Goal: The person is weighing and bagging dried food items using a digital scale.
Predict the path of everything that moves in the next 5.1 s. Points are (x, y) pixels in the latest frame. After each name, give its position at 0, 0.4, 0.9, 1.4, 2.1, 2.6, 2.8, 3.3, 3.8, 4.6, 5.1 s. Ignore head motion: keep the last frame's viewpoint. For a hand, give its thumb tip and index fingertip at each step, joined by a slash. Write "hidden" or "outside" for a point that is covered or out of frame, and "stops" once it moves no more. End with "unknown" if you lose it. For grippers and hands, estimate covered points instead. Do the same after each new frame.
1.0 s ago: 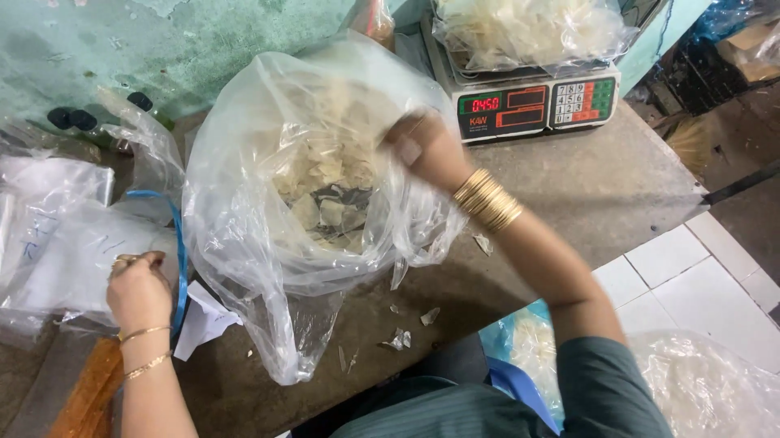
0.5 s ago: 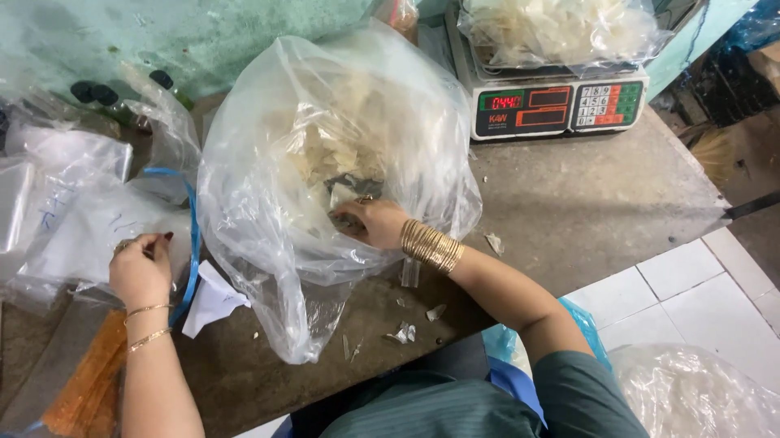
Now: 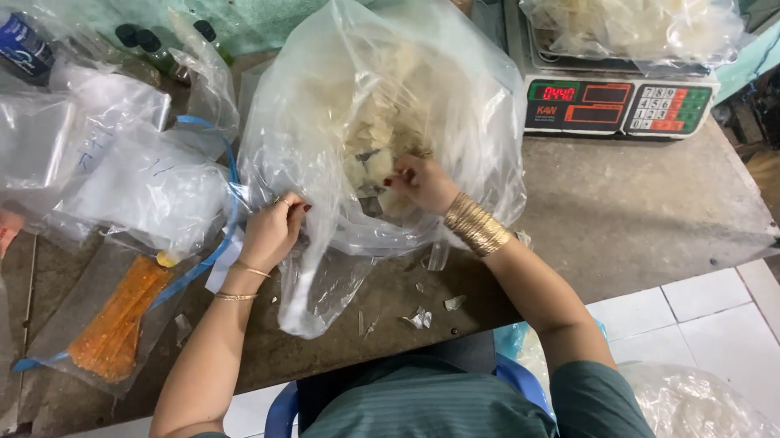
large translucent plastic bag of dried flakes: (380, 146) (374, 145) (384, 149) (387, 152) (414, 144) (388, 155) (392, 154) (398, 147) (406, 144) (397, 149) (394, 146)
small handful of pale dried flakes: (381, 167) (376, 170) (559, 81) hidden hidden hidden hidden hidden hidden hidden hidden
small handful of pale dried flakes: hidden hidden hidden hidden hidden hidden hidden hidden hidden (431, 155) (413, 111)
left hand: (301, 210)/(300, 209) (302, 208)/(300, 209) (304, 216)/(302, 214) (305, 224)/(301, 225) (360, 185)/(370, 186) (379, 155)/(383, 155) (383, 159)/(388, 163) (389, 223)/(382, 235) (316, 147)/(314, 146) (381, 150)/(390, 147) (399, 158)/(407, 154)
right hand: (391, 182)/(394, 172) (380, 173)/(365, 157) (579, 90)/(572, 82) unknown

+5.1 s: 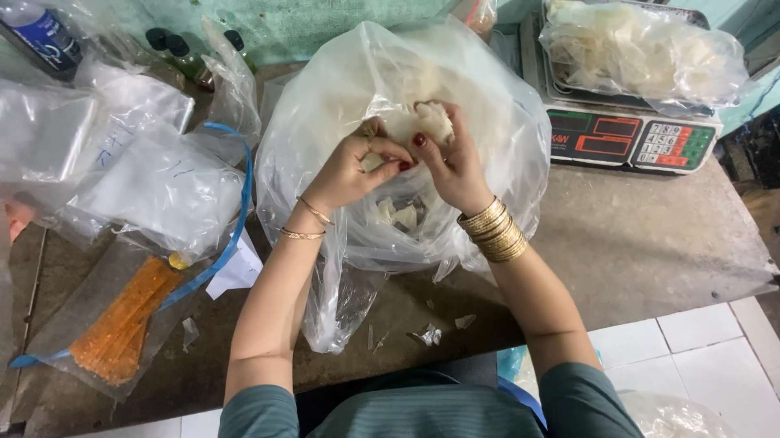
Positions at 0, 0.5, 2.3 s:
small handful of pale dried flakes: (420, 127) (420, 157) hidden
left hand: (406, 166)/(413, 163) (409, 185)/(415, 183) (366, 142)/(370, 132)
right hand: (414, 139)/(423, 108) (424, 172)/(415, 161) unknown

